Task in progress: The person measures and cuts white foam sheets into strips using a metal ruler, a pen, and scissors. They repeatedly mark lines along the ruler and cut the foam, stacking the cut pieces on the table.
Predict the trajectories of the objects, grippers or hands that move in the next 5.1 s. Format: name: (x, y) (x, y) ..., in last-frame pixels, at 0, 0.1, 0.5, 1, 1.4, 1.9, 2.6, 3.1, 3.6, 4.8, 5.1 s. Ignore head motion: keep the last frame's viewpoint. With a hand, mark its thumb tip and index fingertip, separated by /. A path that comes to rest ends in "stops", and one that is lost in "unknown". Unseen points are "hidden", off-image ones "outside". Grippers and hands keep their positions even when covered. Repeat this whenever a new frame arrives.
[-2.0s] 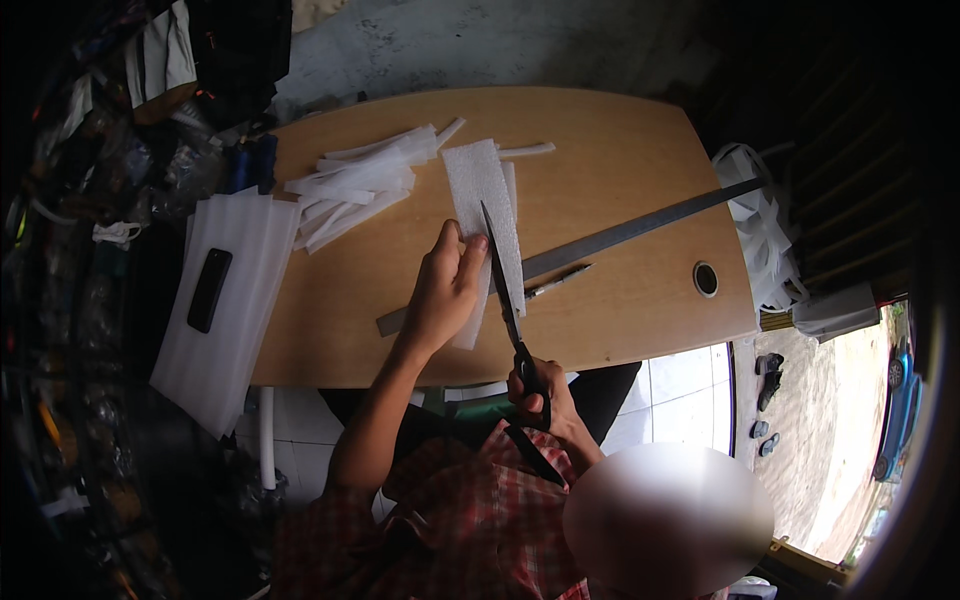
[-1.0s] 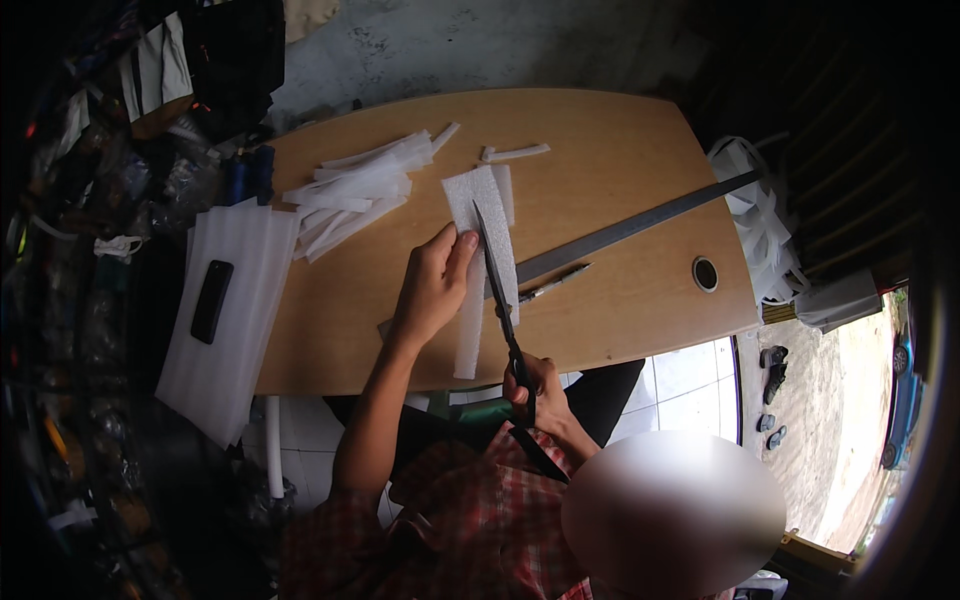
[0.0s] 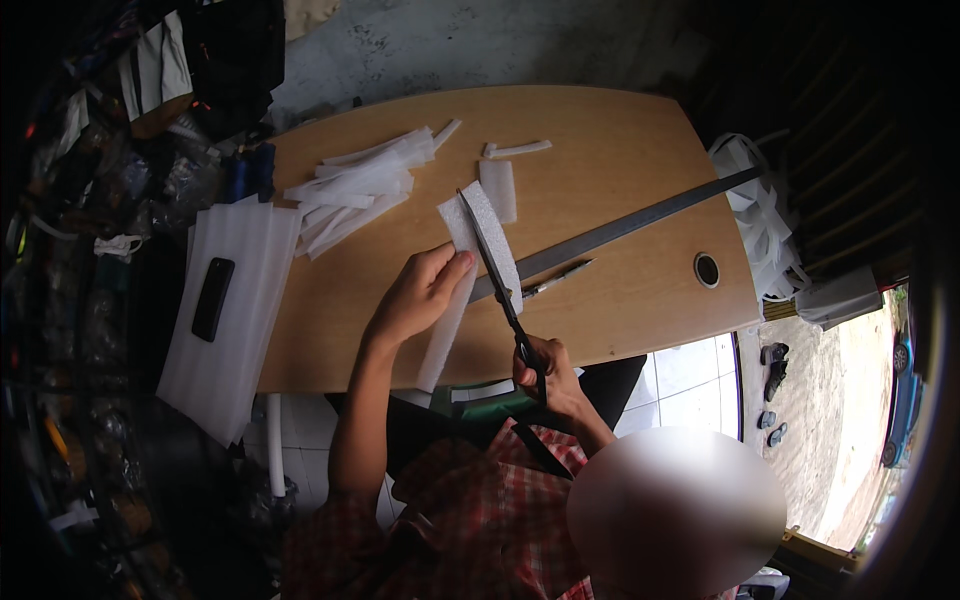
black scissors: (509, 307) (508, 307) (510, 311) (579, 290) (587, 271) (625, 164) (619, 153) (613, 166) stops
white foam strip: (458, 292) (456, 293) (428, 292) (442, 284) (453, 275) (393, 246) (350, 224) stops
narrow white foam strip: hidden hidden (473, 258) (473, 258) (489, 258) (415, 247) (374, 218) stops
small white foam rectangle: (499, 190) (499, 190) (499, 190) (499, 190) (499, 190) (499, 190) (496, 183) (441, 258) (419, 290) stops
left hand: (470, 256)/(466, 277) (466, 257)/(462, 278) (423, 256)/(426, 272) (450, 280)/(449, 254) (460, 288)/(453, 262) (400, 252)/(398, 238) (513, 215)/(514, 188) (413, 281)/(426, 273) (401, 300)/(406, 286) (380, 284)/(385, 275) (388, 281)/(391, 270)
right hand: (515, 378)/(525, 373) (511, 378)/(525, 373) (524, 365)/(522, 372) (598, 341)/(579, 349) (580, 302)/(589, 318) (621, 189)/(636, 193) (605, 178)/(620, 179) outside outside (454, 539)/(412, 543) outside

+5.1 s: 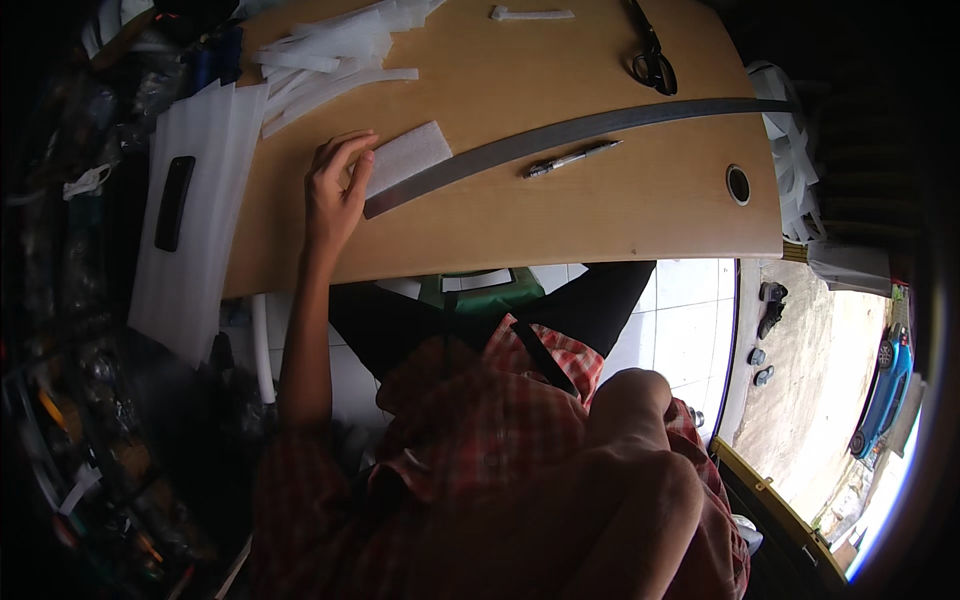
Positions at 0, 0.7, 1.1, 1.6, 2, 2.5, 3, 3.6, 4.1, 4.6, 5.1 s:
black scissors: (650, 48) (650, 48) (641, 31) (641, 35) (645, 36) (661, 60) (625, 148) (491, 245) (497, 220) stops
small white foam rectangle: (405, 159) (406, 153) (369, 125) (392, 107) (392, 107) (392, 107) (439, 128) (426, 94) (439, 105) (445, 110) (452, 111)
left hand: (368, 154)/(373, 141) (407, 174)/(393, 138) (374, 128)/(375, 112) (366, 77)/(349, 36) unknown
right hand: outside (592, 138)/(575, 146) (621, 57)/(641, 49) (632, 65)/(641, 53) (638, 61)/(649, 53) (658, 61)/(653, 70) (675, 236)/(602, 210) (513, 334)/(512, 300) (531, 318)/(513, 282) (509, 317)/(518, 289) (509, 316)/(518, 291)

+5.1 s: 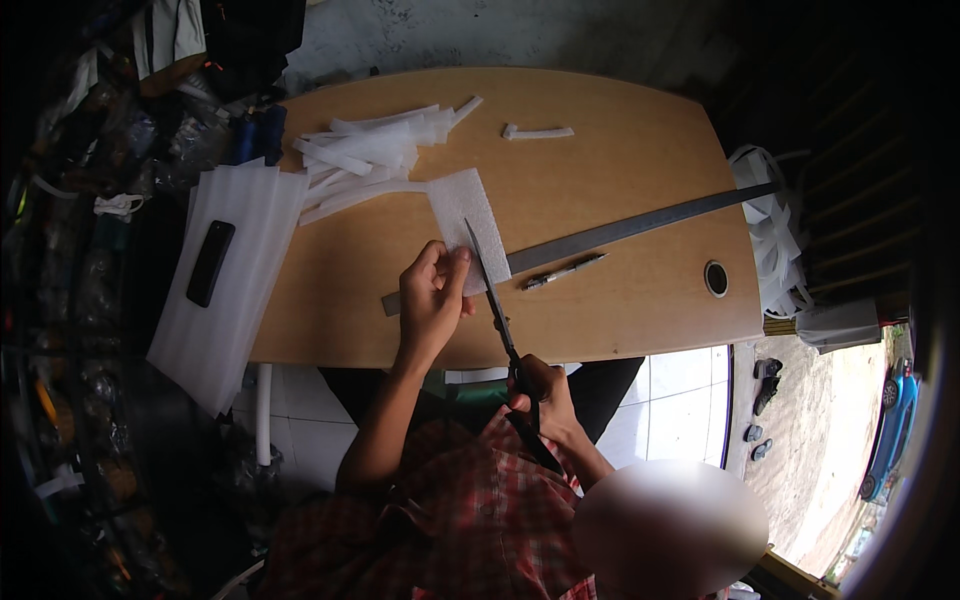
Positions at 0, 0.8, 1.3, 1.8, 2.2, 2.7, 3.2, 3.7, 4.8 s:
black scissors: (502, 325) (503, 325) (505, 325) (508, 321) (508, 317) (515, 315) (586, 292) (581, 220) (538, 183)
small white foam rectangle: (468, 231) (473, 242) (480, 251) (488, 267) (488, 273) (444, 270) (488, 204) (386, 208) hidden
short white foam strip: hidden hidden hidden hidden hidden (507, 219) (510, 196) (392, 206) hidden
pile of white foam strips: (365, 151) (365, 151) (365, 151) (365, 151) (365, 151) (365, 151) (365, 151) (365, 151) (392, 117)
left hand: (465, 248)/(462, 271) (466, 240)/(458, 264) (472, 239)/(467, 261) (482, 251)/(473, 273) (484, 260)/(480, 279) (453, 249)/(441, 267) (504, 215)/(494, 197) (394, 224)/(385, 189) (407, 175)/(400, 110)
right hand: (504, 406)/(514, 385) (503, 406)/(511, 385) (500, 402)/(514, 384) (503, 399)/(513, 381) (507, 392)/(512, 376) (510, 381)/(518, 376) (575, 357)/(578, 360) (580, 268)/(606, 256) (575, 208)/(562, 188)

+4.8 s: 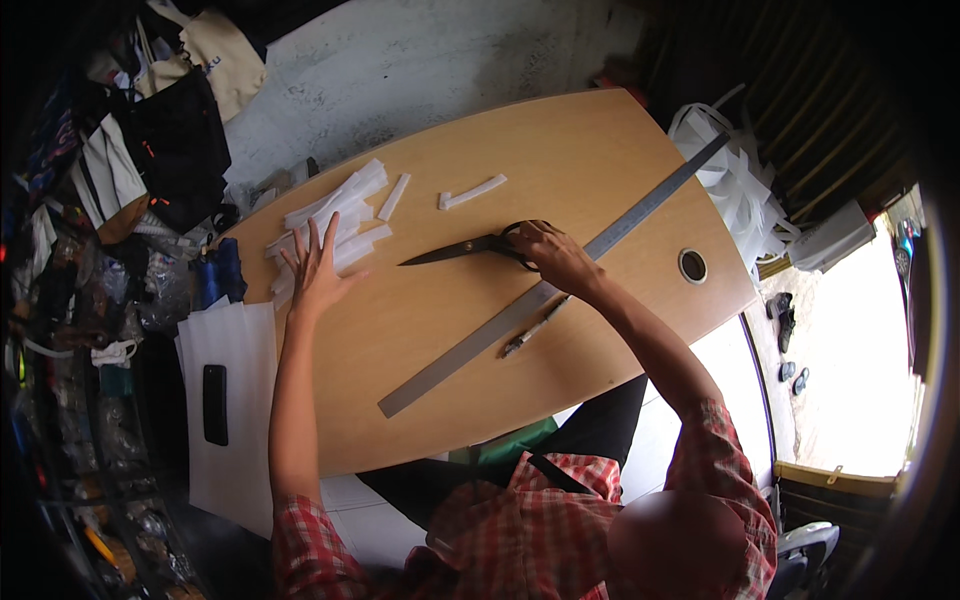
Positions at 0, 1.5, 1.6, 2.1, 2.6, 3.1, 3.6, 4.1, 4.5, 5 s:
long wide white foam strip: hidden hidden hidden hidden hidden (781, 224) (612, 222) (433, 320) (459, 309) (442, 327)
long metal ruler: (571, 267) (571, 267) (571, 267) (571, 267) (571, 267) (571, 267) (571, 267) (571, 267) (571, 267) (541, 281)
left hand: (362, 275)/(333, 216) (683, 335)/(698, 300) (683, 335)/(697, 301) (682, 336)/(696, 302) (685, 340)/(698, 305) (691, 337)/(700, 305) (609, 278)/(609, 278) (381, 343)/(384, 330) (418, 339)/(415, 320) (378, 381)/(382, 373)
right hand: (528, 252)/(509, 238) (716, 319)/(712, 315) (726, 297)/(722, 293) (728, 263)/(727, 268) (728, 259)/(730, 259) (770, 258)/(773, 250) (638, 330)/(638, 319) (539, 261)/(525, 250) (528, 223)/(522, 213) (506, 298)/(492, 285)

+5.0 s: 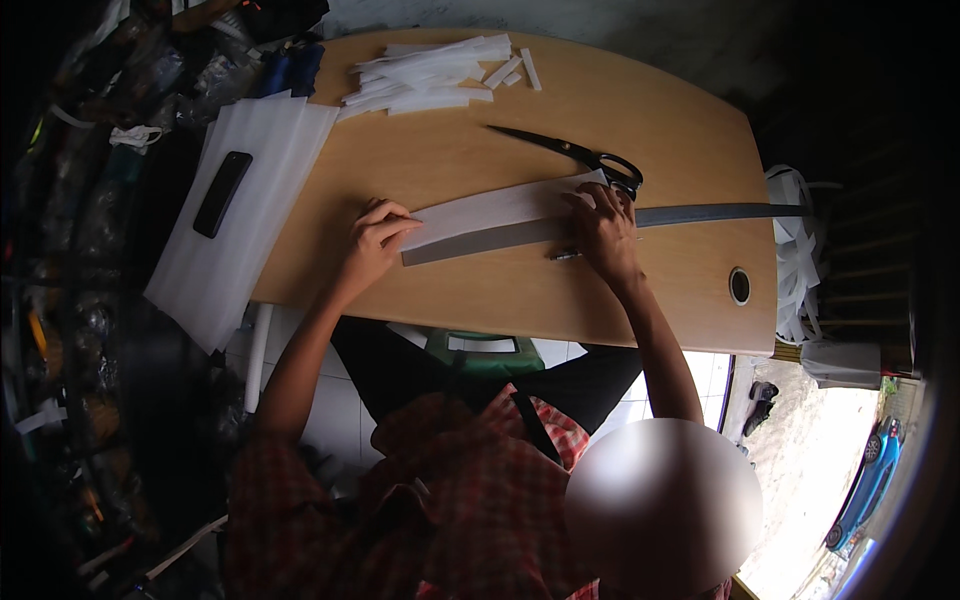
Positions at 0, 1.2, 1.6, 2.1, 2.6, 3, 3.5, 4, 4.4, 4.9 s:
black scissors: (582, 154) (582, 154) (582, 154) (582, 154) (582, 154) (582, 154) (582, 154) (582, 154) (595, 158) (598, 187)
long wide white foam strip: (502, 207) (511, 205) (512, 205) (510, 205) (512, 207) (512, 208) (513, 206) (512, 194) (502, 141) (481, 142)
pen: (578, 252) (578, 252) (598, 257) (619, 227) (604, 231) (604, 231) (613, 237) (622, 278) stops
left hand: (410, 230)/(419, 223) (479, 244)/(485, 219) (511, 239)/(527, 209) (507, 241)/(533, 214) (505, 243)/(530, 218) (503, 243)/(523, 221) (505, 239)/(527, 215) (512, 210)/(512, 181) (505, 151)/(506, 147) (488, 146)/(496, 144)
right hand: (573, 215)/(568, 195) (579, 240)/(583, 217) (619, 270)/(609, 249) (606, 218)/(602, 219) (572, 205)/(584, 225) (572, 206)/(583, 224) (581, 210)/(588, 227) (638, 275)/(629, 246) (635, 190)/(617, 166) (619, 223)/(632, 217)

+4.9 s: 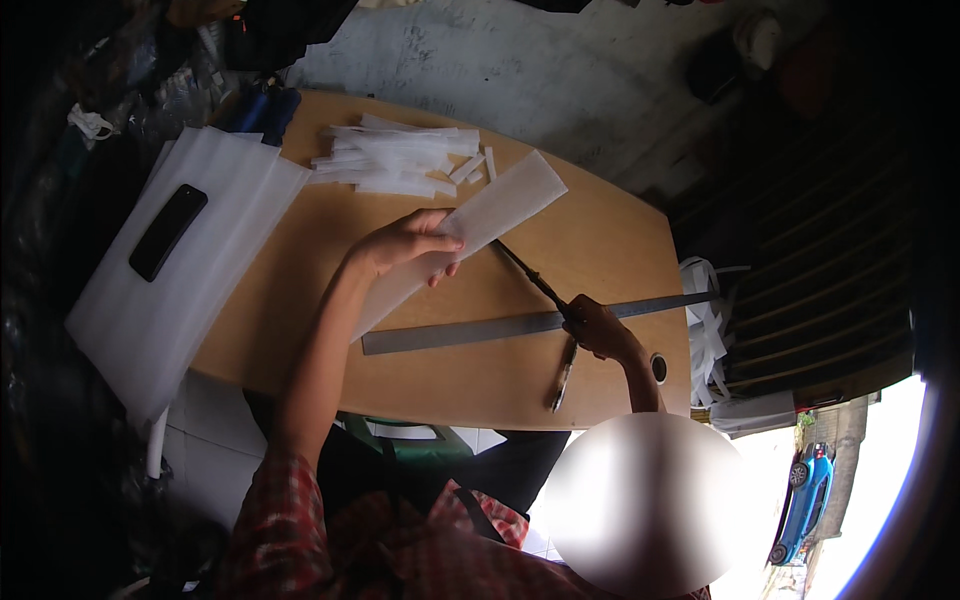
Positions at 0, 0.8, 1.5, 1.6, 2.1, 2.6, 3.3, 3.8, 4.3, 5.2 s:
black scissors: (549, 291) (520, 365) (518, 360) (520, 361) (542, 343) (609, 292) (530, 312) (520, 363) (493, 368) (502, 369)
long wide white foam strip: (454, 240) (489, 287) (484, 293) (488, 295) (447, 312) (466, 268) (493, 278) (474, 213) (493, 225) (508, 232)
left hand: (464, 246)/(467, 243) (498, 302)/(499, 293) (504, 305)/(516, 287) (501, 315)/(511, 299) (498, 274)/(502, 273) (453, 207)/(445, 199) (488, 244)/(481, 241) (469, 217)/(463, 222) (488, 235)/(479, 238) (500, 254)/(495, 278)
right hand: (561, 323)/(570, 316) (513, 448)/(524, 426) (512, 433)/(522, 425) (512, 433)/(521, 425) (527, 403)/(540, 405) (601, 315)/(602, 333) (509, 345)/(506, 357) (514, 441)/(493, 410) (480, 460)/(479, 433) (470, 449)/(486, 435)

